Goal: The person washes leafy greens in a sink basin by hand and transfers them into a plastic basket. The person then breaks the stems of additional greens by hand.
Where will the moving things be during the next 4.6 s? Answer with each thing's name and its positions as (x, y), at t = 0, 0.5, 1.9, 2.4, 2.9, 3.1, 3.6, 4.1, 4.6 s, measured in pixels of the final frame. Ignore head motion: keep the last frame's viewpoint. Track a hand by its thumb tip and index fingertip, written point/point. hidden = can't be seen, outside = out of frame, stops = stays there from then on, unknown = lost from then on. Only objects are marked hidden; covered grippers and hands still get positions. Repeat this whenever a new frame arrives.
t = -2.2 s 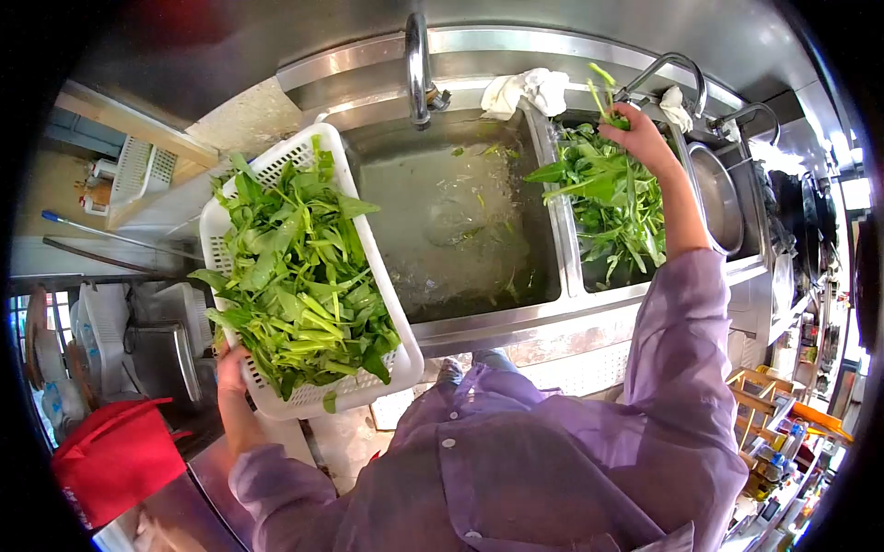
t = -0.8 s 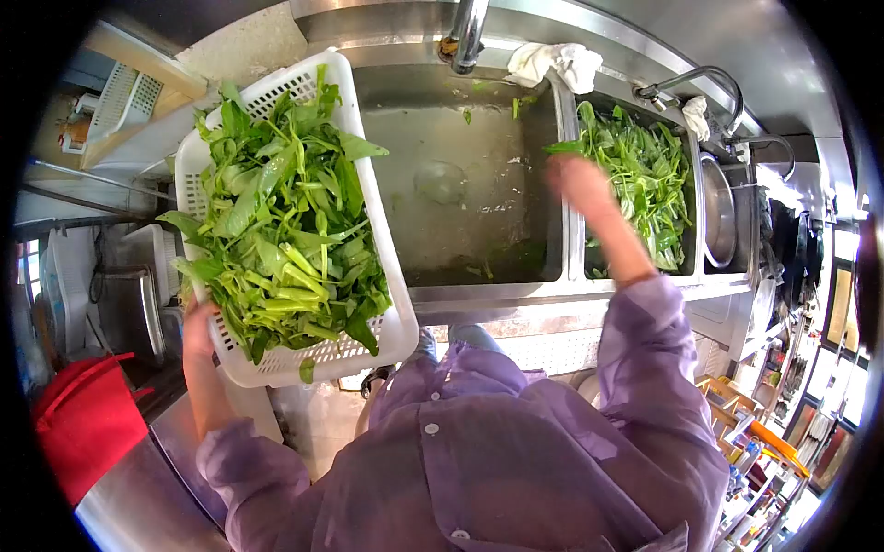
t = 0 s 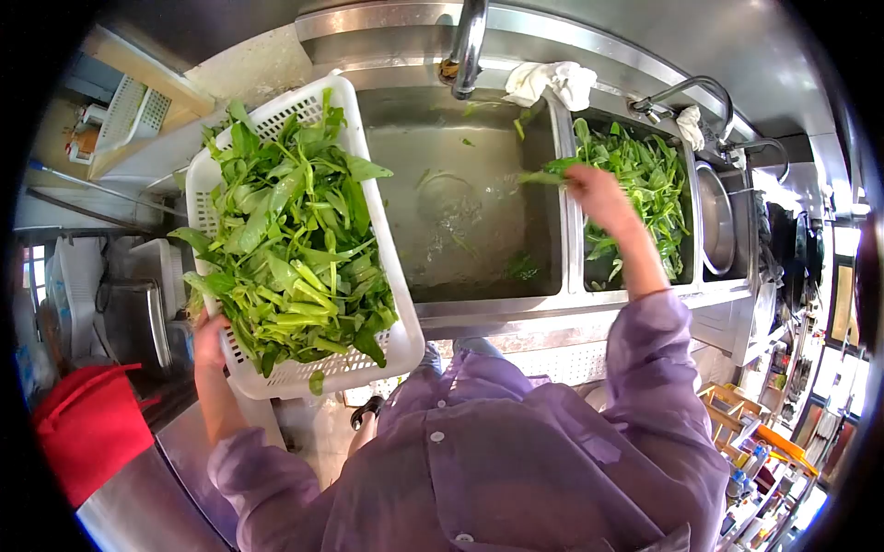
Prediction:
white plastic basket: (301, 243) (299, 244) (298, 242) (298, 243) (300, 246) (297, 245) (300, 249) (311, 261) (401, 232)
left hand: (225, 321)/(222, 299) (224, 323)/(222, 300) (225, 322)/(222, 295) (229, 323)/(226, 298) (230, 320)/(227, 298) (230, 322)/(228, 300) (228, 327)/(225, 300) (269, 369)/(255, 342) (362, 387)/(327, 354)
right hand: (566, 185)/(566, 175) (506, 277)/(507, 272) (514, 141)/(516, 137) (411, 200)/(402, 190) (607, 152)/(614, 134) (620, 192)/(619, 169) (463, 222)/(461, 213) (599, 221)/(619, 188) (584, 210)/(576, 205)

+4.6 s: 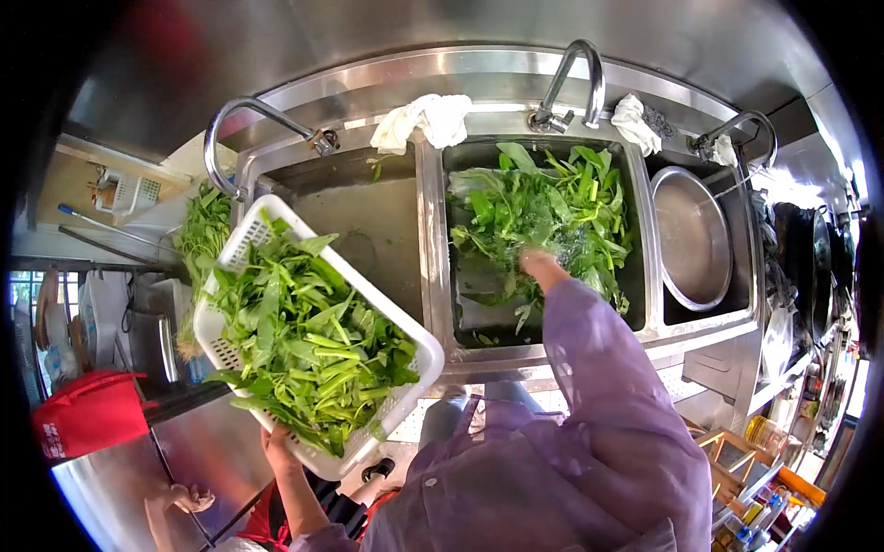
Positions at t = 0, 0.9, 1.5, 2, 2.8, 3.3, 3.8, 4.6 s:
white plastic basket: (312, 339) (332, 328) (333, 324) (335, 324) (339, 324) (339, 333) (331, 347) (322, 344)
handful of leafy greens: hidden hidden hidden (541, 196) (519, 217) (549, 206) (477, 66) (288, 339)
right hand: (527, 263)/(522, 257) (526, 233)/(540, 205) (532, 253)/(519, 238) (551, 191)/(551, 163) (531, 233)/(537, 202) (576, 194)/(555, 155) outside (324, 391)/(292, 343)

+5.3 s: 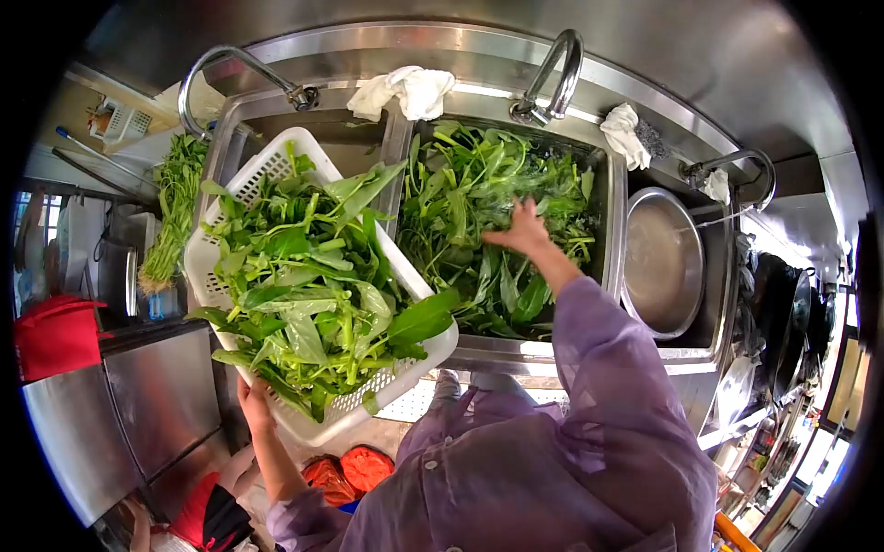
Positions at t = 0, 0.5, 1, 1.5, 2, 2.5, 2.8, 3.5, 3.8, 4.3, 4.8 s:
white plastic basket: (315, 290) (315, 288) (314, 293) (311, 304) (309, 303) (304, 301) (299, 299) (306, 291) (305, 291) (305, 292) (314, 286)
handful of leafy greens: (504, 207) (511, 203) (546, 213) (185, 298) (271, 317) (293, 299) (260, 335) (277, 313) (296, 293) (300, 298) (307, 290)
right hand: (493, 237)/(521, 194) (527, 228)/(528, 211) (583, 208)/(581, 156) (129, 346)/(129, 181) (281, 385)/(251, 363) (326, 428)/(315, 418) (279, 288)/(252, 266) (337, 378)/(307, 366) (322, 340)/(305, 333) (360, 362)/(341, 354) (505, 215)/(539, 186)

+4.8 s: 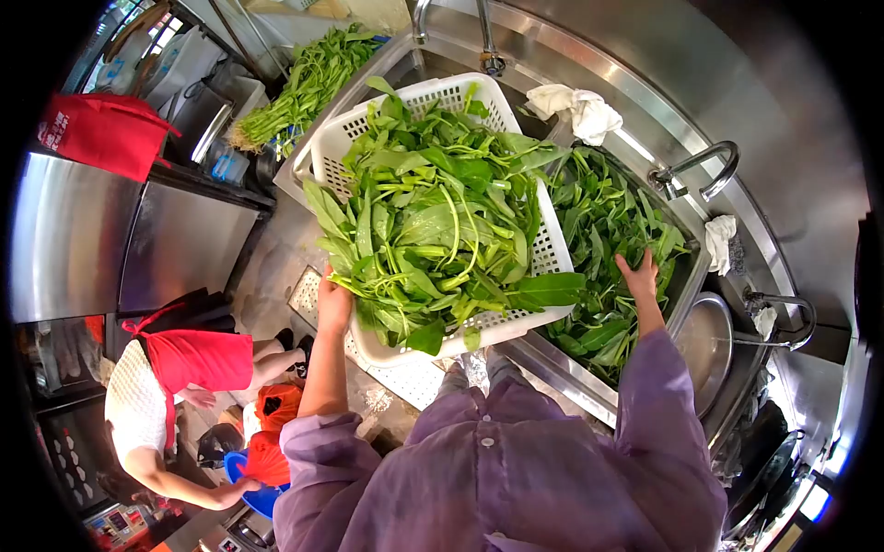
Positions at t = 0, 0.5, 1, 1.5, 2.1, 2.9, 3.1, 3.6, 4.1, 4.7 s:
handful of leafy greens: (615, 269) (595, 259) (625, 268) (496, 92) (395, 199) (398, 190) (403, 185) (403, 185) (400, 179) (421, 176)
right hand: (616, 253)/(647, 245) (585, 282)/(592, 271) (645, 262)/(646, 241) (559, 96)/(538, 55) (434, 253)/(419, 240) (431, 223)/(433, 216) (431, 213)/(430, 206) (426, 174)/(426, 169) (423, 214)/(426, 207) (412, 232)/(414, 229)

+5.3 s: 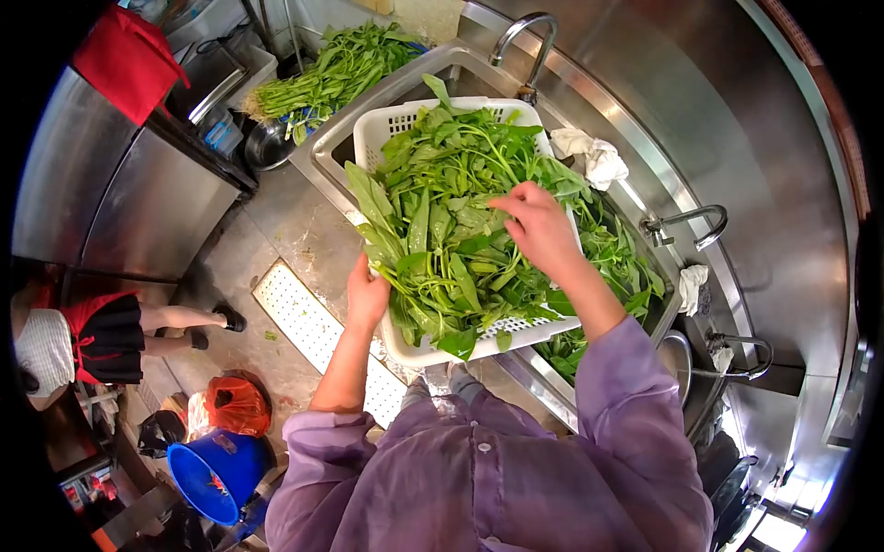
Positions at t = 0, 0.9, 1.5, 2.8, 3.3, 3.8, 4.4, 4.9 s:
white plastic basket: (467, 230) (472, 233) (448, 232) (470, 239) (453, 232) stops
single green leaf: hidden (560, 154) (303, 247) hidden hidden hidden hidden hidden
handful of leafy greens: hidden hidden hidden hidden hidden hidden (607, 297) (588, 301)
left hand: (389, 266)/(379, 246) (390, 269)/(380, 247) (395, 267)/(384, 249) (380, 270)/(378, 255) (374, 263)/(369, 247) stops
right hand: (513, 218)/(508, 208) (564, 182)/(566, 175) (335, 269)/(333, 250) (633, 293)/(651, 288) (553, 297)/(566, 265) (576, 302)/(572, 288) (600, 321)/(617, 297) (597, 320)/(599, 314)

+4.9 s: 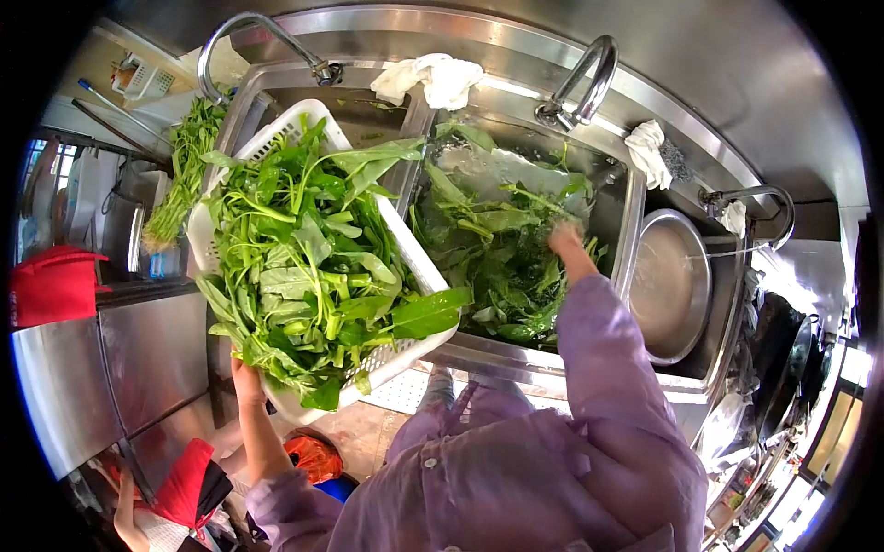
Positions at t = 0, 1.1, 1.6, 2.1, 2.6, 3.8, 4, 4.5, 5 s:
white plastic basket: (318, 265) (301, 284) (296, 282) (306, 269) (315, 267) (317, 267) (318, 266) (301, 279) (315, 272)
handful of leafy greens: (532, 228) (137, 436) (239, 316) (297, 256) (316, 254) (317, 255) (318, 255) hidden hidden
handful of leafy greens: hidden hidden hidden hidden (531, 270) (529, 246) (534, 237) (94, 331) (325, 268)

